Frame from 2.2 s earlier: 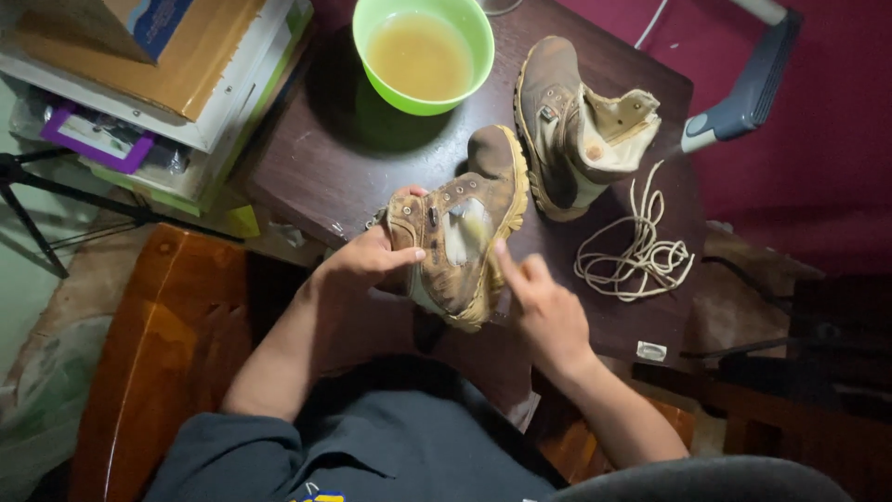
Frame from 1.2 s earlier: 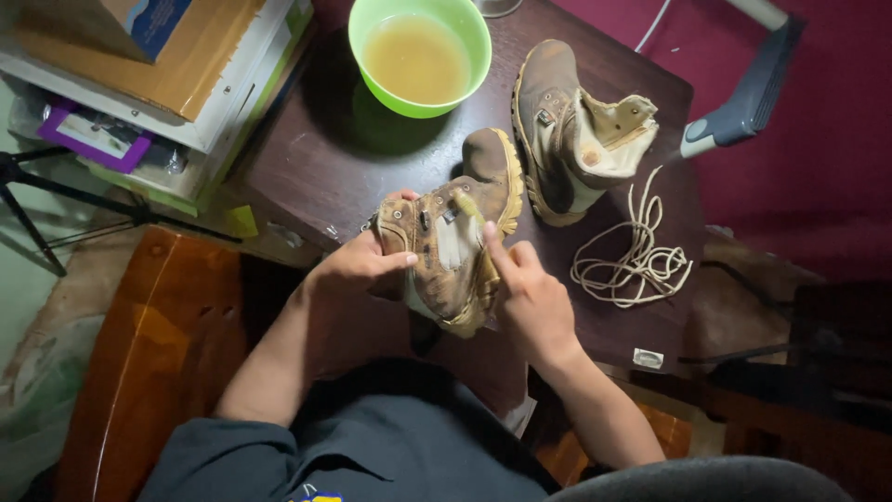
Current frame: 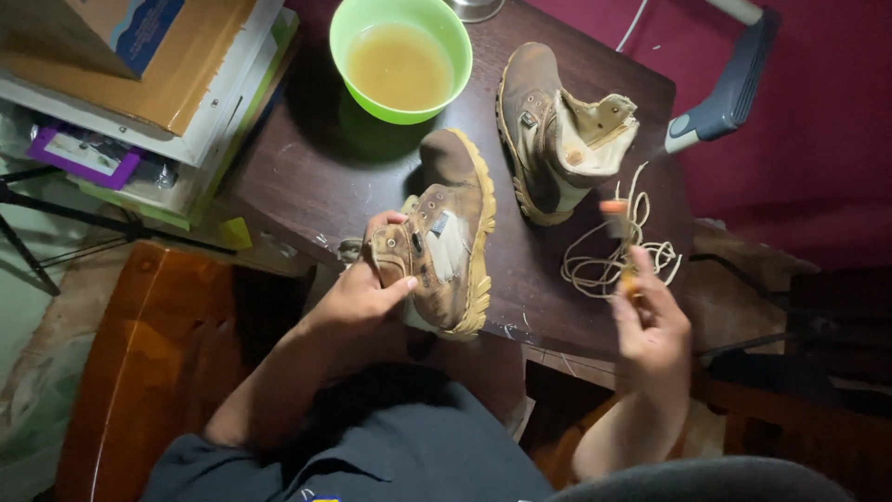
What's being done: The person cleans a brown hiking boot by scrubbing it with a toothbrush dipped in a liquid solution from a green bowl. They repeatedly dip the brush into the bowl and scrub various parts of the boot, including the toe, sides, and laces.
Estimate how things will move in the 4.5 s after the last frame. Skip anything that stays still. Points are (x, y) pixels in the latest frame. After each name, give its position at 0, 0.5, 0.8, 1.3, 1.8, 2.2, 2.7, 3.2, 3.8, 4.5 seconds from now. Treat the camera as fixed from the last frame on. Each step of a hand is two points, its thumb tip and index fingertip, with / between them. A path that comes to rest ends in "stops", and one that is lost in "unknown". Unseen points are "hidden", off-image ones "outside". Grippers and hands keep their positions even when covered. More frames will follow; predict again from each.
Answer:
brown hiking boot: (439, 234) (443, 221) (461, 243) (446, 251) (434, 263) (423, 252) (470, 235) (435, 236) (414, 238) (412, 242)
yellow toothbrush with orange tip: (626, 255) (673, 296) (602, 263) (532, 209) (578, 270) (585, 280) (593, 255) (601, 226) (442, 62) (448, 58)
left hand: (412, 280)/(404, 218) (433, 281)/(453, 218) (484, 300)/(508, 263) (448, 320)/(360, 239) (434, 371)/(452, 321) (429, 324)/(442, 318) (466, 297)/(490, 299) (436, 325)/(455, 317) (413, 316)/(434, 309) (415, 317)/(437, 309)
right hand: (617, 303)/(621, 268) (625, 316)/(695, 287) (557, 299)/(608, 252) (496, 261)/(554, 210) (533, 307)/(611, 266) (537, 326)/(599, 276) unknown

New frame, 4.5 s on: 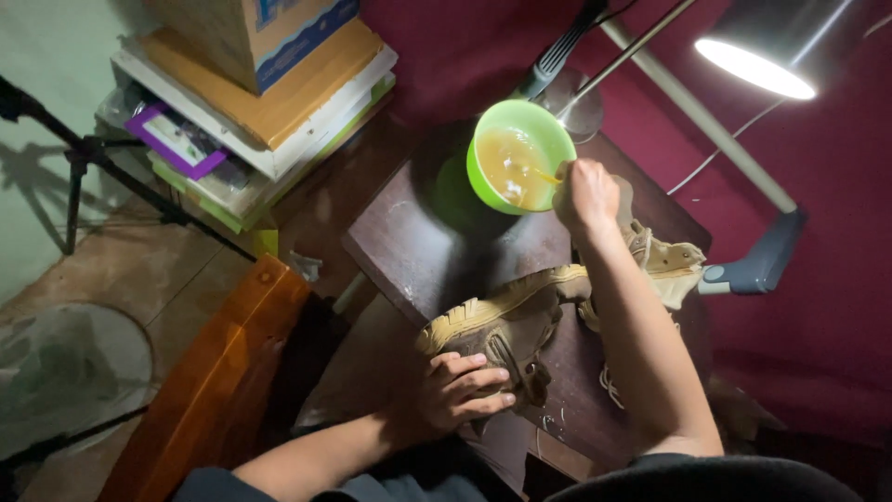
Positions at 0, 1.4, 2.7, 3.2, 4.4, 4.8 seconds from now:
yellow toothbrush with orange tip: (549, 177) (555, 187) (560, 197) (558, 196) (564, 190) (563, 187)
left hand: (491, 403)/(511, 401) (494, 400)/(510, 401) (489, 390)/(511, 398) (492, 391)/(512, 398) (464, 389)/(506, 394) (460, 395)/(502, 398)
right hand: (579, 193)/(565, 185) (589, 200)/(571, 189) (575, 206)/(571, 210) (575, 204)/(571, 213) (574, 208)/(574, 197) (571, 216)/(571, 193)

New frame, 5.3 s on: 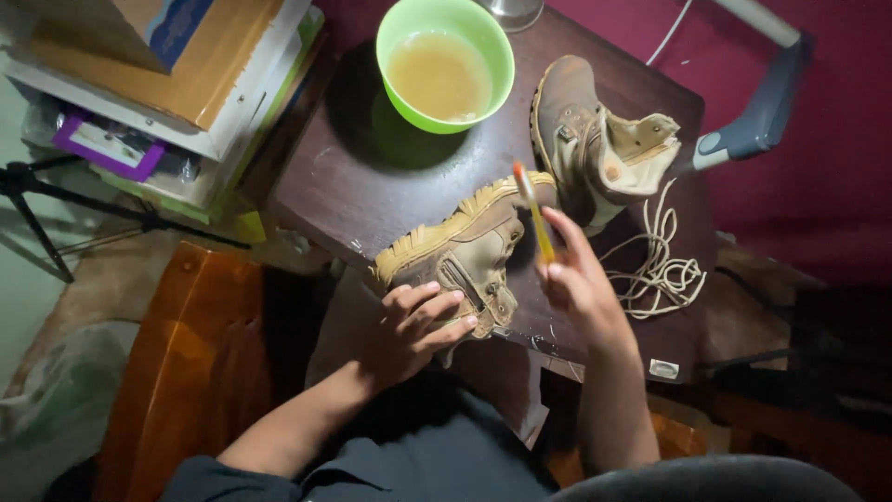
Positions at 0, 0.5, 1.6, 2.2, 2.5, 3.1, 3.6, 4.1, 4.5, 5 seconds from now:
yellow toothbrush with orange tip: (537, 220) (495, 291) (482, 307) (487, 313) (506, 318) (507, 280) (494, 281) (484, 291) (518, 258) (515, 258)
left hand: (442, 333)/(477, 325) (448, 336)/(475, 329) (459, 334)/(477, 329) (465, 338)/(479, 329) (462, 329)/(478, 326) (455, 331)/(472, 326) (461, 332)/(472, 325) (466, 344)/(479, 334) (461, 335)/(477, 325) (462, 348)/(469, 321)
right hand: (555, 259)/(548, 208) (530, 328)/(506, 284) (528, 347)/(496, 299) (520, 360)/(494, 312) (547, 361)/(510, 315) (547, 328)/(509, 283) (532, 324)/(512, 275) (526, 343)/(507, 282) (529, 304)/(514, 271) (538, 291)/(511, 267)

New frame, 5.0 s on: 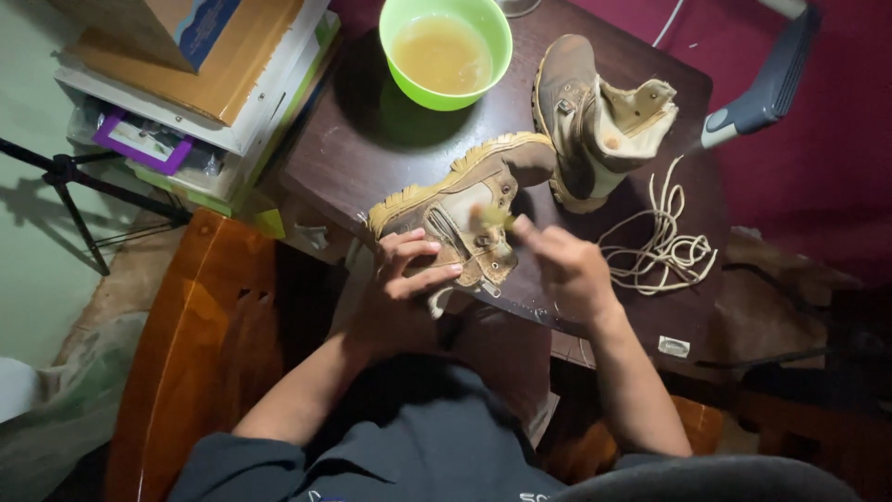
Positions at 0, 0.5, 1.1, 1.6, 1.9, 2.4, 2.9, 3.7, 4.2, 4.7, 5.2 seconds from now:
yellow toothbrush with orange tip: (511, 223) (499, 243) (523, 202) (523, 208) (488, 241) (473, 243) (514, 224) (521, 220) (511, 230) (480, 235) (493, 262)
left hand: (457, 308)/(464, 280) (454, 330)/(455, 276) (453, 338)/(450, 279) (453, 315)/(458, 287) (460, 329)/(457, 289) (465, 336)/(457, 293) (461, 325)/(459, 289) (461, 332)/(457, 294) (459, 305)/(462, 297) (464, 330)/(460, 295) (455, 328)/(450, 288)
right hand: (535, 256)/(507, 231) (544, 258)/(512, 235) (541, 260)/(516, 215) (536, 289)/(514, 219) (528, 301)/(497, 236) (505, 296)/(480, 243) (531, 276)/(512, 230) (545, 293)/(519, 224) (513, 297)/(512, 238) (510, 285)/(480, 243) (532, 302)/(505, 258)

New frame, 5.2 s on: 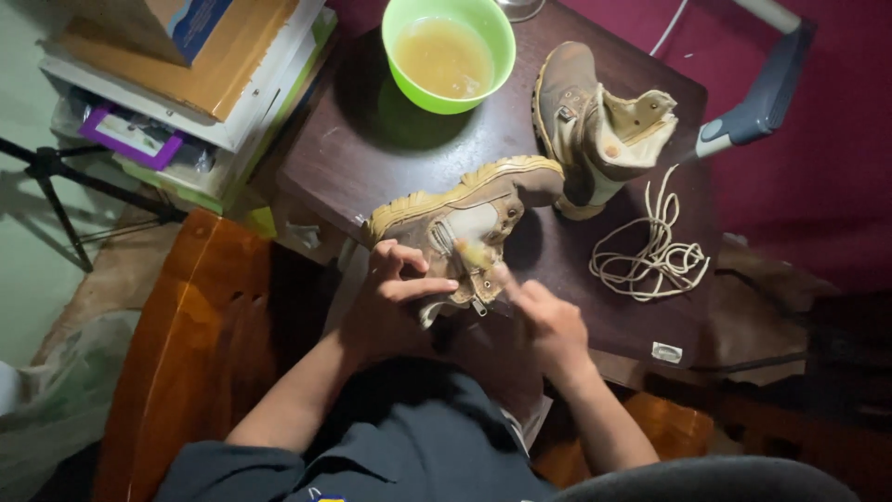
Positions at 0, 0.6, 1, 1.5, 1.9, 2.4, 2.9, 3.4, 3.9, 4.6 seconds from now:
yellow toothbrush with orange tip: (492, 266) (511, 244) (473, 265) (496, 246) (498, 239) (471, 274) (480, 279) (491, 283) (506, 256) (484, 263)
left hand: (455, 333)/(450, 292) (456, 329)/(451, 293) (461, 347)/(451, 297) (463, 340)/(454, 299) (466, 340)/(459, 301) (463, 339)/(459, 296) (461, 353)/(460, 295) (460, 321)/(457, 298) (463, 338)/(458, 292) (463, 335)/(456, 291)
right hand: (531, 307)/(505, 263) (538, 279)/(514, 246) (516, 306)/(488, 256) (508, 311)/(493, 253) (521, 304)/(498, 245) (519, 323)/(478, 275) (529, 326)/(488, 280) (550, 335)/(502, 283) (512, 337)/(515, 258) (522, 312)/(501, 260)

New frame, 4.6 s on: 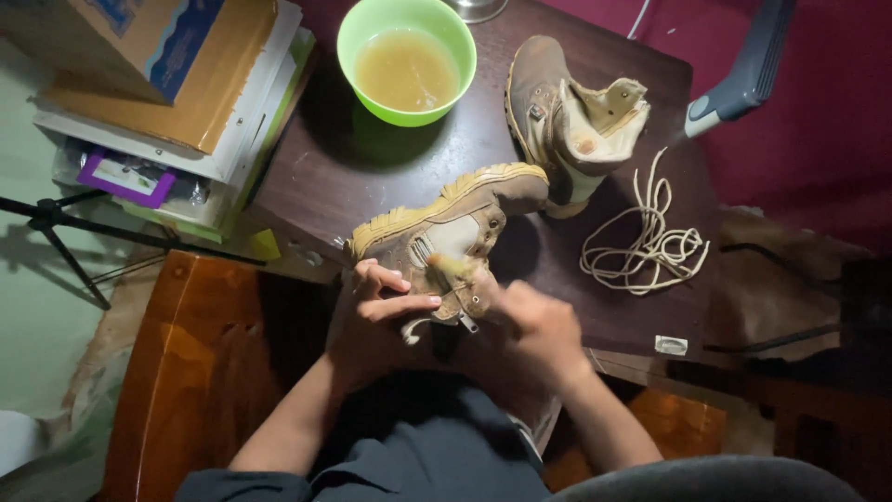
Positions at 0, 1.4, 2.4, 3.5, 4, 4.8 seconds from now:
yellow toothbrush with orange tip: (467, 275) (509, 249) (471, 264) (472, 258) (459, 280) (484, 283)
left hand: (447, 353)/(435, 309) (446, 337)/(438, 308) (451, 370)/(438, 315) (448, 365)/(439, 321) (453, 371)/(443, 323) (455, 368)/(444, 320)
right hand: (512, 321)/(483, 271) (534, 299)/(507, 257) (491, 329)/(479, 265) (505, 312)/(474, 259) (502, 329)/(469, 277) (521, 348)/(495, 284)

